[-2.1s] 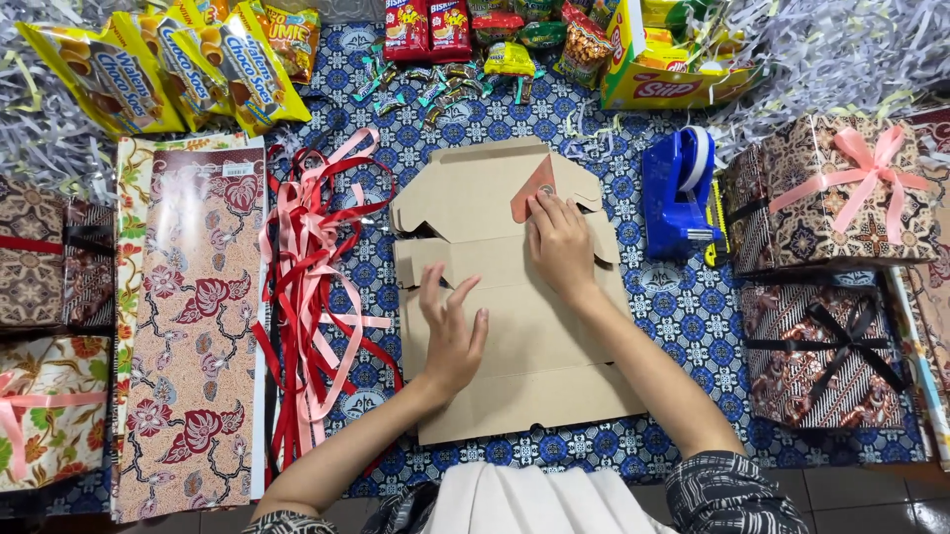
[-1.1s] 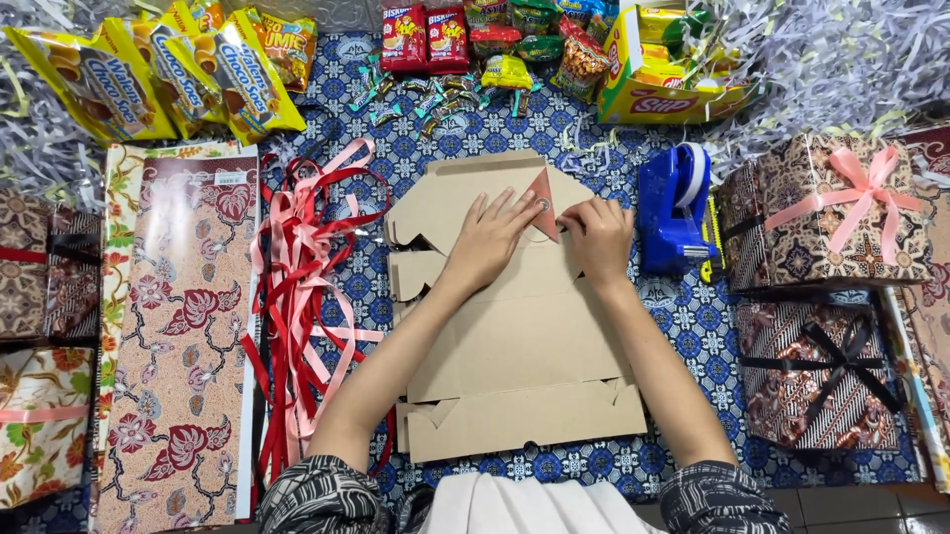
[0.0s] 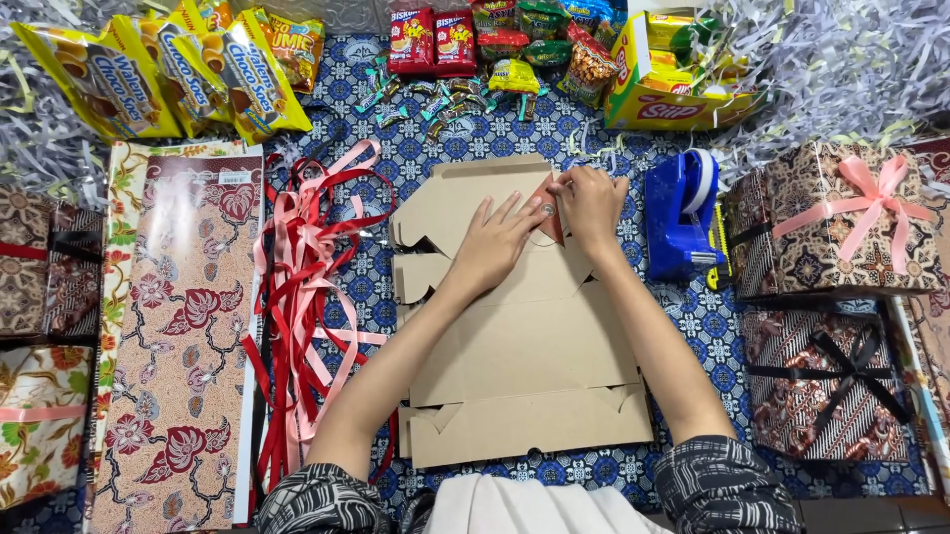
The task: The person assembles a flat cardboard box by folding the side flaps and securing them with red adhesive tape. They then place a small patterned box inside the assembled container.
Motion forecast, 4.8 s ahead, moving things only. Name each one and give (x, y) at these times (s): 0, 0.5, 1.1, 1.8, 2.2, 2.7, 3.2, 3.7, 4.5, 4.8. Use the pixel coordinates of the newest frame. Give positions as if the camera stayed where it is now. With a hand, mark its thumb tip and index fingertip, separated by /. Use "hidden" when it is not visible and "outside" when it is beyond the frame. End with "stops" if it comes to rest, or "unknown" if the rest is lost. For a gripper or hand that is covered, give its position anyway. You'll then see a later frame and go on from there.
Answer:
left hand: (528, 234)/(540, 220) (529, 233)/(541, 219) (526, 234)/(531, 196) (517, 228)/(516, 186) (516, 230)/(528, 189) (516, 231)/(541, 205) (515, 234)/(543, 204) (517, 231)/(524, 194) (518, 221)/(519, 205) (479, 203)/(462, 192)
right hand: (553, 186)/(561, 187) (548, 184)/(561, 182) (555, 226)/(562, 225) (525, 221)/(537, 221) (535, 190)/(543, 190) (551, 208)/(564, 205) (560, 237)/(572, 237) (555, 159)/(565, 163) (470, 173)/(468, 169) (502, 162)/(496, 161)

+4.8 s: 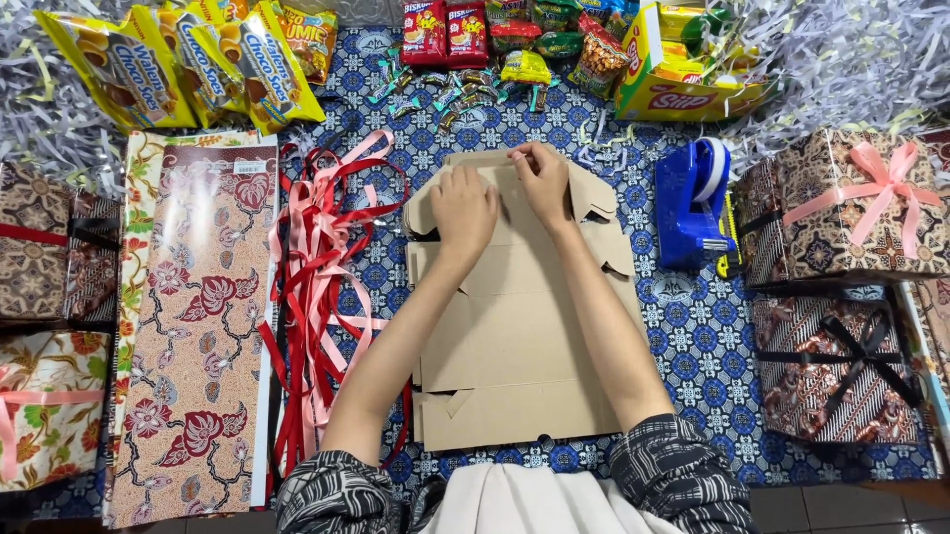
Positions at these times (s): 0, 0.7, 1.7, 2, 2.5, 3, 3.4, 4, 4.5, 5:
left hand: (493, 192)/(476, 181) (486, 180)/(471, 186) (472, 266)/(469, 240) stops
right hand: (516, 151)/(510, 150) (509, 160)/(509, 153) (488, 199)/(495, 195) (466, 236)/(477, 230) (461, 213)/(474, 211) (457, 182)/(472, 186) (456, 165)/(472, 153) (462, 210)/(458, 208) (457, 216)/(471, 213) (449, 171)/(462, 163)

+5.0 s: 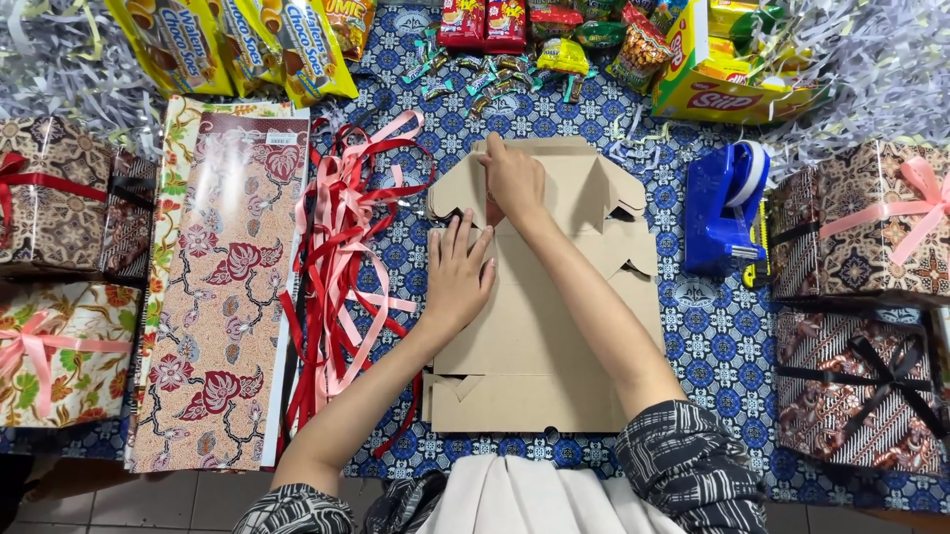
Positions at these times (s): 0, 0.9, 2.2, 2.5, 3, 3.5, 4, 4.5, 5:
left hand: (492, 261)/(490, 230) (491, 260)/(485, 232) (508, 215)/(485, 194) (574, 188)/(572, 155) (613, 191)/(603, 146) (541, 185)/(524, 153) (518, 187)/(513, 161) (511, 192)/(509, 162) (511, 192)/(509, 161)
right hand: (477, 157)/(491, 149) (509, 204)/(519, 205) (610, 179)/(599, 163) (614, 173)/(603, 169) (604, 180)/(602, 170) (617, 178)/(601, 169) (560, 152)/(560, 139) (515, 173)/(517, 132) (553, 169)/(562, 131)

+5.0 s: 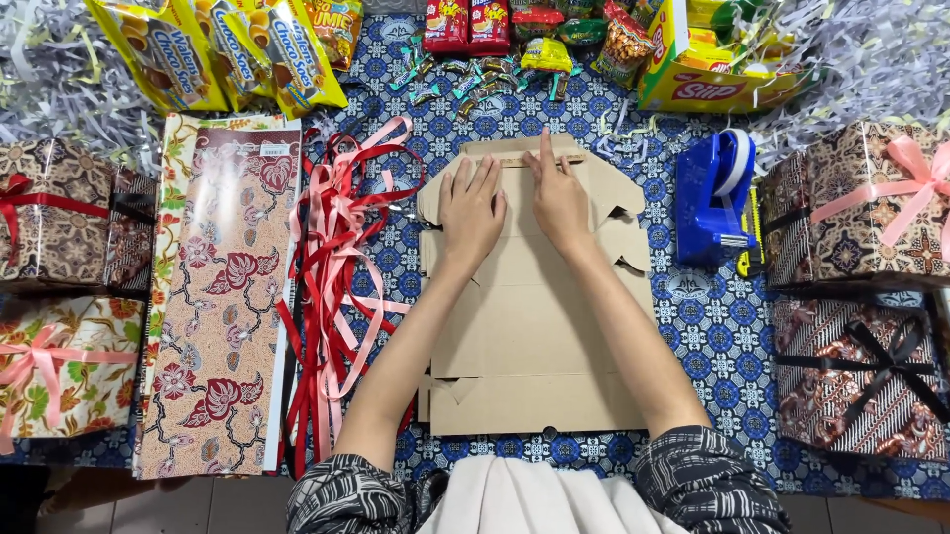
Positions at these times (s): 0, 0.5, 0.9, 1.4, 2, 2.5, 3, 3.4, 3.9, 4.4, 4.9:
left hand: (500, 193)/(497, 163) (492, 190)/(486, 159) (482, 185)/(486, 151) (521, 361)/(524, 320) (536, 341)/(532, 286) (511, 304)/(492, 303) (490, 362)/(459, 372) (506, 261)/(495, 223) (499, 272)/(495, 229) (501, 267)/(495, 222) (510, 263)/(499, 222)
right hand: (539, 169)/(546, 130) (596, 162)/(616, 133) (563, 167)/(546, 157) (552, 143)/(553, 145) (603, 123)/(598, 122) (558, 347)/(567, 333) (548, 358)/(530, 328) (539, 290)/(527, 287) (467, 259)/(465, 220) (515, 237)/(522, 198) (564, 250)/(568, 210)

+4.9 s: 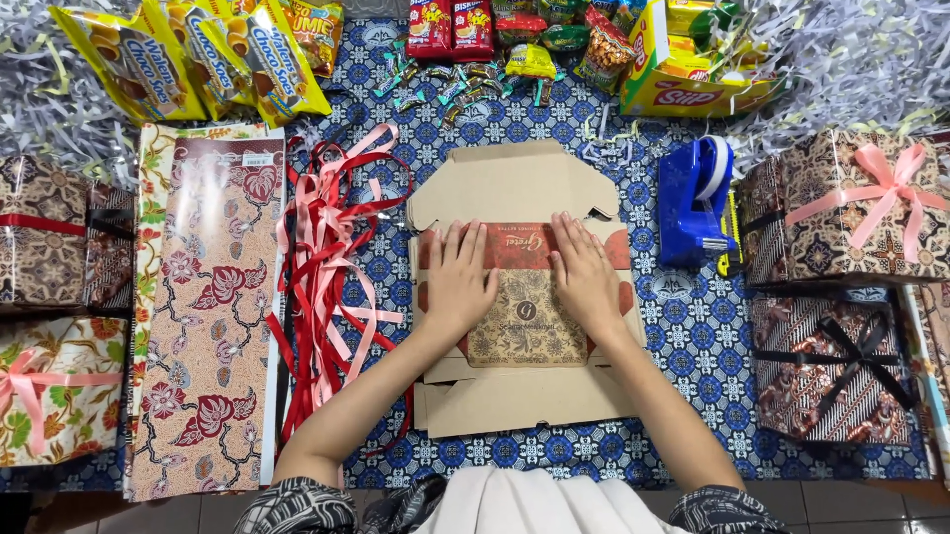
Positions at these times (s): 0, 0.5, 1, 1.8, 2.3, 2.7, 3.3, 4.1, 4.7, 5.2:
flat cardboard box blank with red patterned outside: (524, 309) (524, 310) (526, 311) (523, 291) (518, 253) (519, 271) (525, 284) stops
left hand: (498, 270)/(485, 229) (535, 265)/(535, 229) (467, 261)/(463, 225) (402, 247)/(407, 212) (471, 310)/(471, 271) (472, 310)/(475, 272) (467, 298)/(468, 303) (505, 249)/(503, 206) stops
right hand: (550, 256)/(553, 217) (557, 264)/(548, 225) (547, 310)/(549, 259) (580, 193)/(583, 188) (526, 105)/(531, 97) (543, 170)/(545, 167) (533, 279)/(535, 267) (508, 225)/(512, 197) (508, 219)/(505, 195) (563, 214)/(566, 191)

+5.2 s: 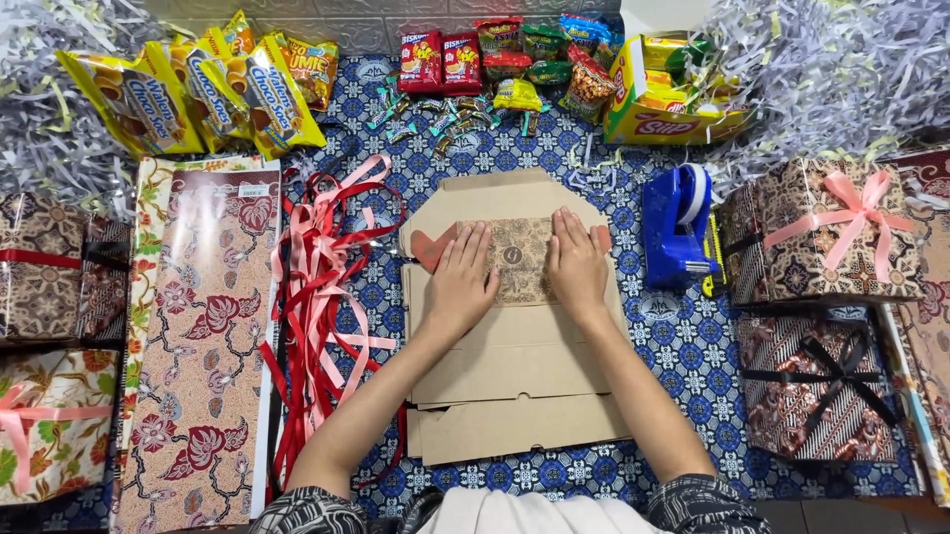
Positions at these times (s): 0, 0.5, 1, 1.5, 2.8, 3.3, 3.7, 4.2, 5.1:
flat cardboard box blank with red patterned outside: (515, 307) (514, 307) (515, 306) (516, 305) (513, 275) (514, 277) (513, 277) (514, 277) (506, 281)
left hand: (496, 273)/(489, 230) (514, 254)/(509, 221) (459, 250)/(450, 219) (485, 304)/(475, 243) (544, 224)/(555, 188) (543, 211)/(538, 203) (550, 232)/(544, 207) (548, 230)/(543, 206) (548, 230)/(557, 209)
right hand: (552, 238)/(554, 215) (549, 245)/(554, 212) (547, 245)/(581, 207) (549, 255)/(560, 209) (560, 187)/(554, 191) (598, 175)/(581, 184) (572, 228)/(572, 249) (601, 239)/(597, 238) (547, 329)/(549, 294)

